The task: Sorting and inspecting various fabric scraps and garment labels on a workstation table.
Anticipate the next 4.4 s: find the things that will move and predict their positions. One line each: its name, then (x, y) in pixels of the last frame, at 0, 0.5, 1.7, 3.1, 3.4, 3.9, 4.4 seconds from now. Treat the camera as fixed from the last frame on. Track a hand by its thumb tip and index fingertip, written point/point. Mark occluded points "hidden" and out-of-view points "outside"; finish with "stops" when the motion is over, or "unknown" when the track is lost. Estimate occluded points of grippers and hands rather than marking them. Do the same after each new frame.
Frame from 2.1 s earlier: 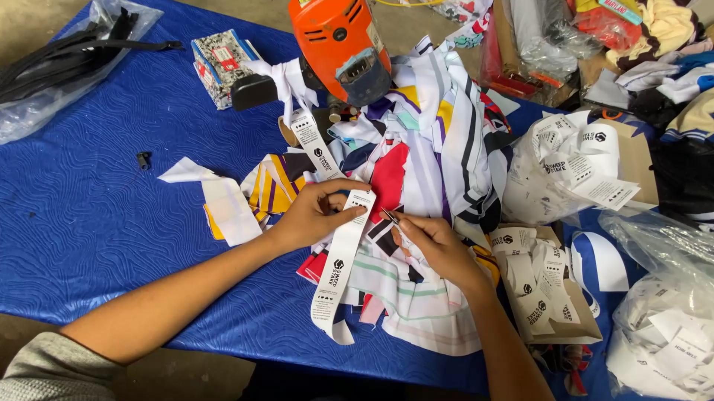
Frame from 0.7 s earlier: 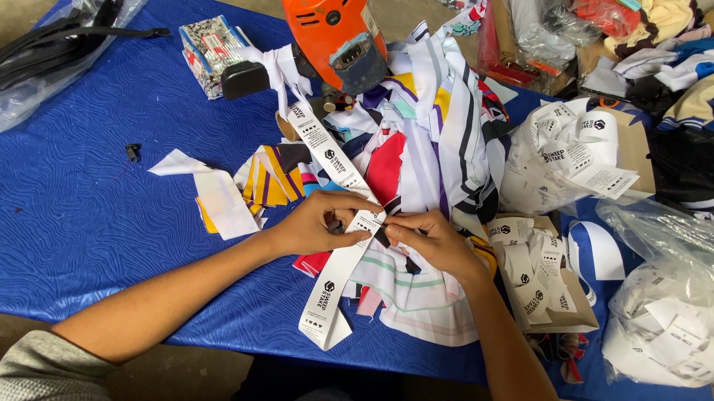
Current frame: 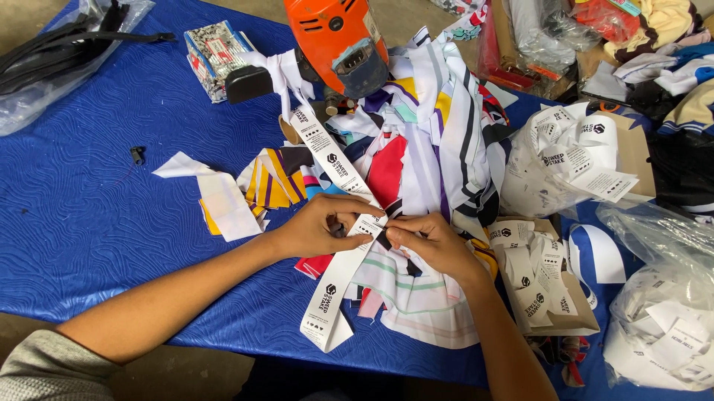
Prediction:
right hand: (392, 232)/(377, 228) (391, 231)/(377, 226) (389, 230)/(377, 237) (382, 225)/(395, 250) stops

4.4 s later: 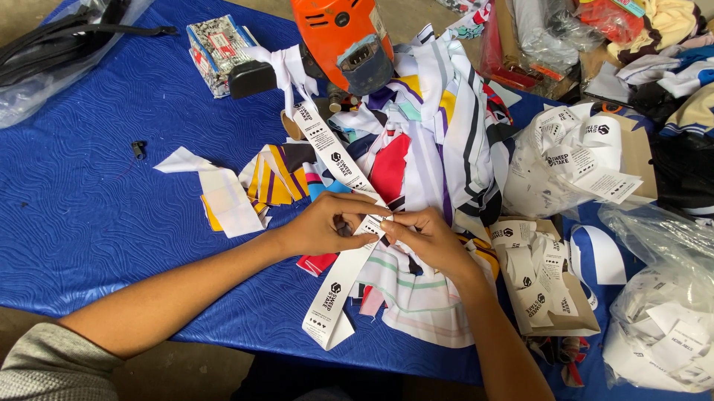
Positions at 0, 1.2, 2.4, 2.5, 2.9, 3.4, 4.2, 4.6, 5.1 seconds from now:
white printed label ribbon: (369, 225) (327, 161) (315, 150) (311, 148) (310, 143) (310, 145) (310, 146) (310, 144) (320, 152)
cloth-wrapped thread snips: (386, 219) (399, 215) (438, 205) (432, 215) (417, 217) (432, 205) (440, 199) (409, 220) (482, 216)
long white care label piece: hidden (353, 277) (352, 241) (352, 237) (362, 239) (372, 221) (388, 211) (376, 224) (441, 203)
left hand: (376, 237)/(392, 212) (376, 231)/(389, 191) (379, 224)/(377, 222) (376, 217)/(374, 218) (383, 227)/(377, 180) (377, 222)/(373, 222) (378, 223)/(377, 220) (376, 219)/(377, 216) (385, 231)/(396, 225)
right hand: (383, 224)/(397, 249) (380, 219)/(376, 212) (415, 193)/(428, 184) (406, 205)/(417, 197) (393, 211)/(393, 212) (405, 206)/(409, 195) (423, 190)/(412, 191) (380, 220)/(383, 205) (456, 201)/(463, 198)

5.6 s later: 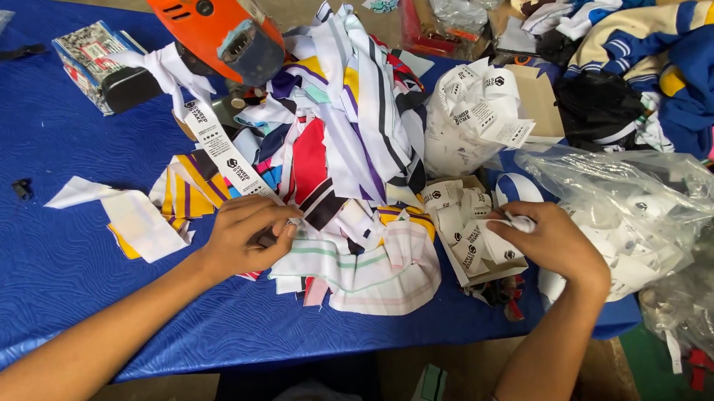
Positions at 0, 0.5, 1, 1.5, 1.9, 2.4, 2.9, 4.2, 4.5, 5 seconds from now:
white printed label ribbon: (223, 153) (223, 153) (224, 155) (222, 152) (228, 153) (249, 182) (271, 181) (265, 179) (288, 200) (280, 194)
cloth-wrapped thread snips: (517, 222) (534, 196) (504, 208) (335, 188) (343, 190) (338, 199) (344, 192) (345, 193) (334, 202) (318, 195)
brown cardboard roll core: (186, 125) (186, 125) (186, 125) (186, 125) (186, 125) (186, 126) (190, 123) (152, 127) stops
left hand: (296, 221)/(300, 216) (295, 220)/(301, 209) (275, 239)/(296, 213) (290, 245)/(294, 221) (296, 228)/(307, 223) (321, 269)/(331, 263) (304, 223)/(282, 203) (288, 202)/(279, 188) (292, 202)/(294, 185) (285, 205)/(293, 176)
right hand: (490, 222)/(494, 214) (512, 188)/(517, 190) (487, 199)/(495, 203) (326, 186)/(311, 194) (326, 192)/(320, 203) (309, 214)/(322, 213) (313, 203)/(324, 203) (315, 204)/(328, 202) (305, 211)/(317, 205) (325, 192)/(310, 200)

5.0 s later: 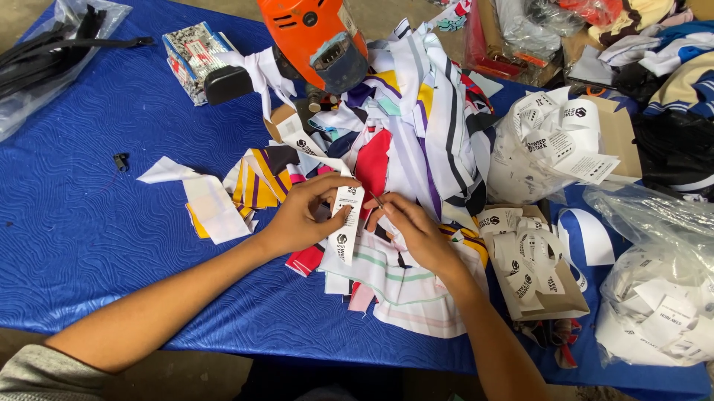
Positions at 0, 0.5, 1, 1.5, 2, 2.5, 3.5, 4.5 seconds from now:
cloth-wrapped thread snips: (379, 204) (373, 209) (371, 220) (371, 222) (369, 221) stops
left hand: (348, 210)/(360, 183) (349, 210)/(360, 188) (351, 225)/(363, 206) stops
right hand: (387, 202)/(370, 208) (378, 213)/(364, 211) (379, 224)/(366, 222) (377, 228)/(365, 223) (378, 230)/(366, 224) (378, 229)/(366, 222) (371, 227)/(358, 222) (370, 227)/(359, 232)

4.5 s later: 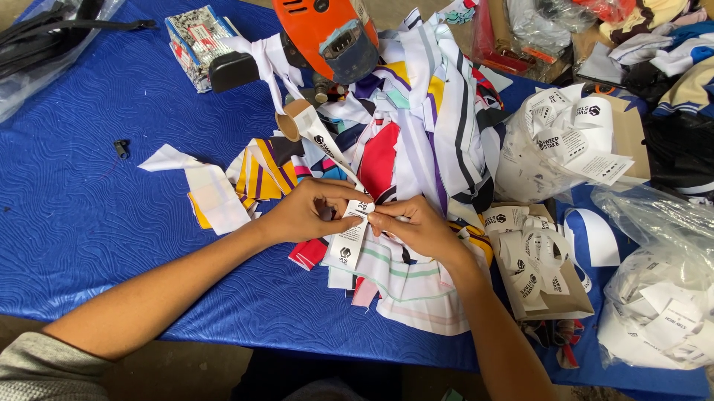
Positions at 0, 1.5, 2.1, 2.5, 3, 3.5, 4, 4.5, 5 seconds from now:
white printed label ribbon: (357, 204) (356, 204) (357, 205) (358, 204) (357, 204) (341, 164) (320, 147) (337, 169) (330, 162)
cloth-wrapped thread snips: (373, 213) (372, 214) (373, 215) (373, 214) (373, 214) (378, 212) (398, 206) (507, 184) (579, 227)
short white care label piece: hidden hidden hidden hidden hidden (350, 247) (359, 213) (480, 164) (550, 230)
left hand: (359, 220)/(374, 199) (361, 222)/(373, 201) (360, 222)/(374, 201) (361, 221)/(375, 201) (361, 222)/(375, 203) (360, 222)/(375, 194) (354, 191)/(362, 165) (376, 230)/(386, 226) (357, 210)/(366, 201)
right hand: (376, 222)/(365, 227) (375, 225)/(364, 227) (373, 224)/(365, 232) (372, 221)/(369, 239) (372, 221)/(372, 240) (371, 218)/(373, 237) (367, 209)/(372, 210) (483, 164)/(490, 164) (557, 218)/(560, 215)

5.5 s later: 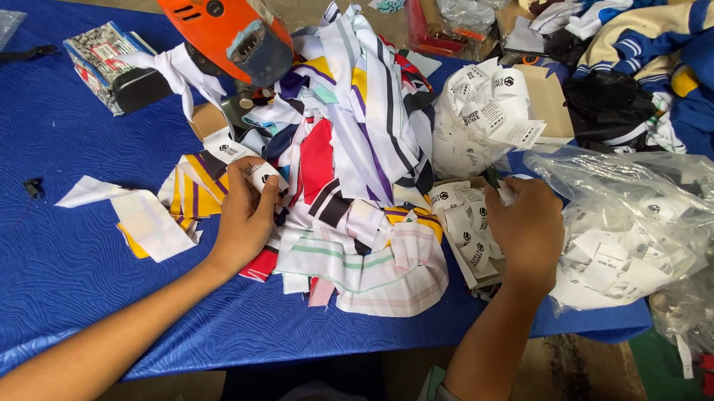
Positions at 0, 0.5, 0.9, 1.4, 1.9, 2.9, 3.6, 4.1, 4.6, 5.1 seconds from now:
white printed label ribbon: (243, 162) (252, 166) (268, 177) (264, 174) (263, 181) (263, 179) (255, 181) (265, 188) (265, 193) (293, 178)
cloth-wrapped thread snips: (500, 189) (346, 180) (326, 174) (323, 181) (319, 186) (319, 185) (301, 195) (302, 197) (304, 202) (330, 197)
brown cardboard roll core: (209, 121) (209, 121) (218, 132) (225, 128) (222, 131) (228, 126) (216, 124) (230, 123) (227, 126) (211, 124)
left hand: (272, 178)/(262, 167) (287, 195)/(298, 187) (281, 204)/(287, 197) (244, 154)/(245, 157) (230, 149)/(252, 149) (229, 142)/(258, 140) (216, 133)/(257, 146) (226, 141)/(252, 157) (226, 130)/(256, 140) (248, 148)/(269, 145)
right hand: (491, 187)/(505, 183) (304, 179)/(319, 190) (294, 184)/(315, 187) (287, 190)/(311, 195) (291, 198)/(313, 199) (292, 197)/(316, 200) (270, 198)/(272, 202) (277, 207)/(281, 213) (277, 209)/(282, 218) (298, 198)/(303, 197)

